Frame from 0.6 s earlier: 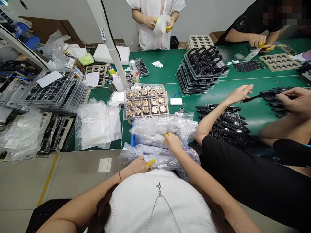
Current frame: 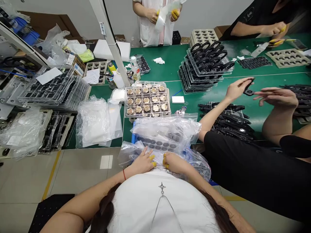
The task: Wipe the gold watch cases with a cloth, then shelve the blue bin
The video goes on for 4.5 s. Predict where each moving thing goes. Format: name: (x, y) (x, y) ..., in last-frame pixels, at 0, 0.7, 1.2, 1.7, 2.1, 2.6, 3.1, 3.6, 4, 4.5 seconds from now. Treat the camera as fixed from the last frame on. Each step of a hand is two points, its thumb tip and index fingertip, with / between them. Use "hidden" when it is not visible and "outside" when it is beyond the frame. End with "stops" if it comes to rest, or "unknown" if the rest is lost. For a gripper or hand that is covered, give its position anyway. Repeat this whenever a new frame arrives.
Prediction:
stack of clear bags of round films: (163, 142) (163, 143) (163, 143) (162, 145) (160, 145) (161, 145) (161, 145) (160, 144) (160, 145) (158, 150)
left hand: (153, 165)/(152, 164) (150, 162)/(149, 162) (149, 162)/(148, 163) (148, 166)/(147, 166) (148, 160)/(152, 155) (149, 162)/(148, 163) (150, 162)/(148, 163) (151, 163)/(148, 165) (151, 162)/(151, 162) (149, 158)/(155, 155)
right hand: (164, 161)/(165, 162) (165, 144)/(167, 141) (162, 154)/(162, 151) (156, 155)/(158, 153) (151, 153)/(153, 150) (172, 139)/(171, 138) (163, 156)/(162, 147) (177, 128)/(178, 126) (165, 136)/(165, 131) (164, 162)/(164, 162)

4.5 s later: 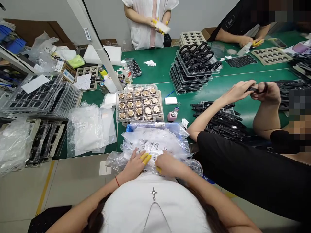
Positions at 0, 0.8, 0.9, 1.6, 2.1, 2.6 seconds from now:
stack of clear bags of round films: (155, 153) (154, 155) (153, 156) (154, 156) (151, 163) (149, 164)
left hand: (144, 163)/(149, 159) (145, 166)/(150, 162) (145, 167)/(152, 163) (154, 161)/(149, 154) (151, 165)/(150, 154) (151, 158)/(152, 149)
right hand: (158, 166)/(159, 166) (165, 149)/(164, 144) (163, 159)/(161, 154) (162, 140)/(164, 136) (167, 152)/(164, 153) (159, 165)/(162, 166)

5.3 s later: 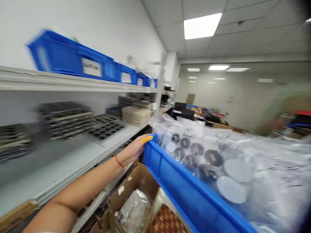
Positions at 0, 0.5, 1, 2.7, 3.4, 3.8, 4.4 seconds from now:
blue plastic bin: (219, 191) outside outside outside stops
stack of clear bags of round films: (231, 165) (173, 51) hidden hidden hidden hidden hidden

